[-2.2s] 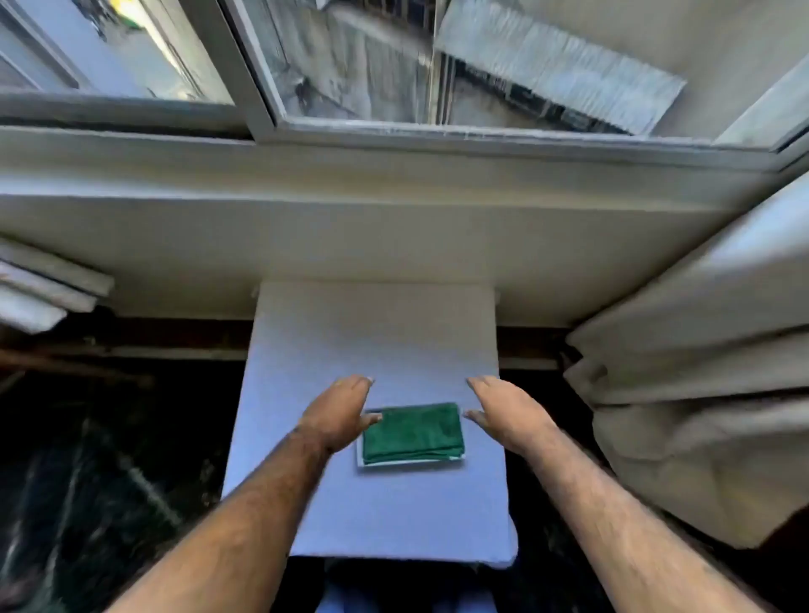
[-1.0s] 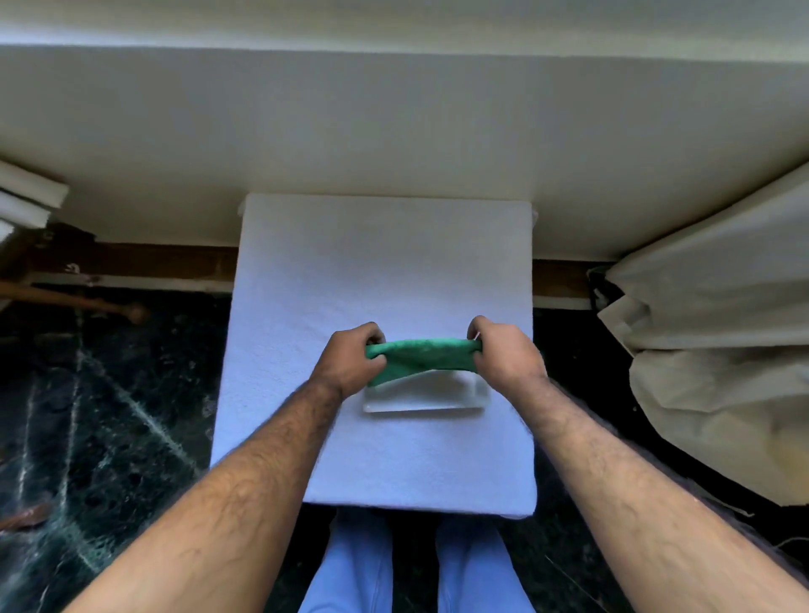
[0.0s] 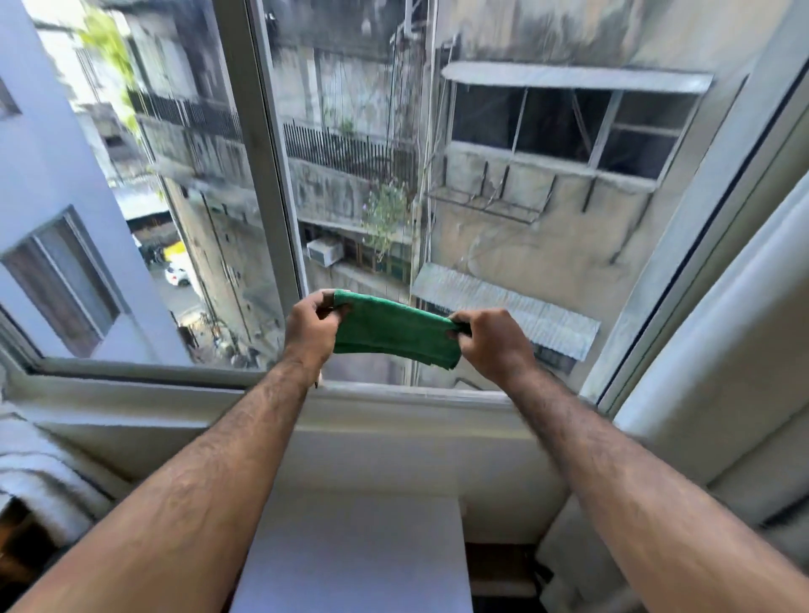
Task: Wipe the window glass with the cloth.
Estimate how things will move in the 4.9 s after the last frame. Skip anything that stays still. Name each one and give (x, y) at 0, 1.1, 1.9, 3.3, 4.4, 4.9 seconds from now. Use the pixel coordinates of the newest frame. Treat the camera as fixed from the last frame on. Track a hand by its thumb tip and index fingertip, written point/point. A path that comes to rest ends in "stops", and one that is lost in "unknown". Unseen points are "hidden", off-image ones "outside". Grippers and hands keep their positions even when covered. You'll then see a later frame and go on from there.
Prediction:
green folded cloth: (396, 330) outside outside (435, 16) (504, 21) outside
left hand: (342, 310)/(344, 295) outside outside (440, 35)/outside (512, 64)/outside (582, 6)/outside
right hand: (462, 329)/(450, 318) outside outside outside stops

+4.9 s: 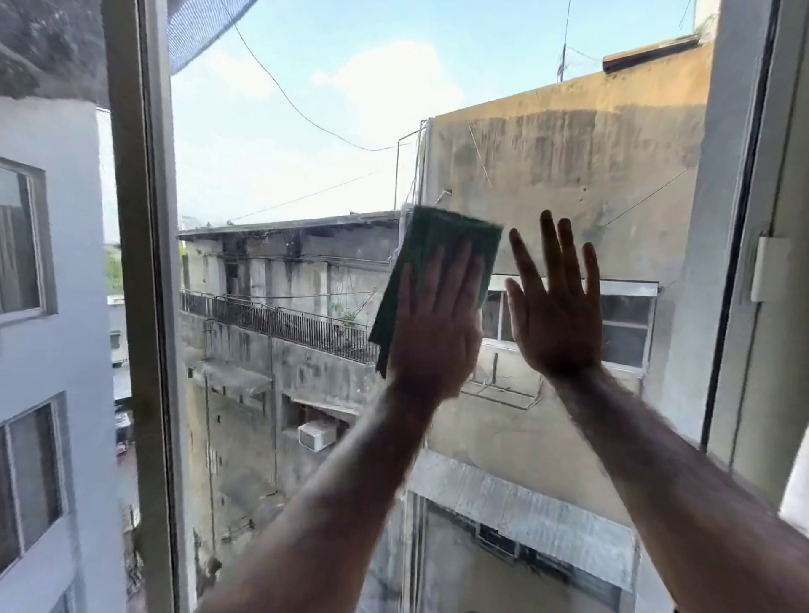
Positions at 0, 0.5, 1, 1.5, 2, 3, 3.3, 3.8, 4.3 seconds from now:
green folded cloth: (435, 288) (348, 199) (250, 292) (337, 340) (417, 314) (363, 307) (358, 310) (363, 319) (351, 368)
left hand: (469, 308)/(471, 254) (380, 197)/(351, 144) (286, 288)/(248, 247) (369, 358)/(368, 308) (441, 339)/(452, 288) (352, 262)/(378, 244) (335, 240)/(353, 198) (354, 261)/(356, 231) (276, 323)/(268, 325)
right hand: (515, 270)/(526, 220) (513, 272)/(524, 222) (513, 271)/(522, 223) (513, 271)/(523, 221) (514, 273)/(527, 221) (515, 272)/(524, 222) (514, 274)/(522, 225) (449, 307)/(457, 265) (387, 408)/(391, 386)

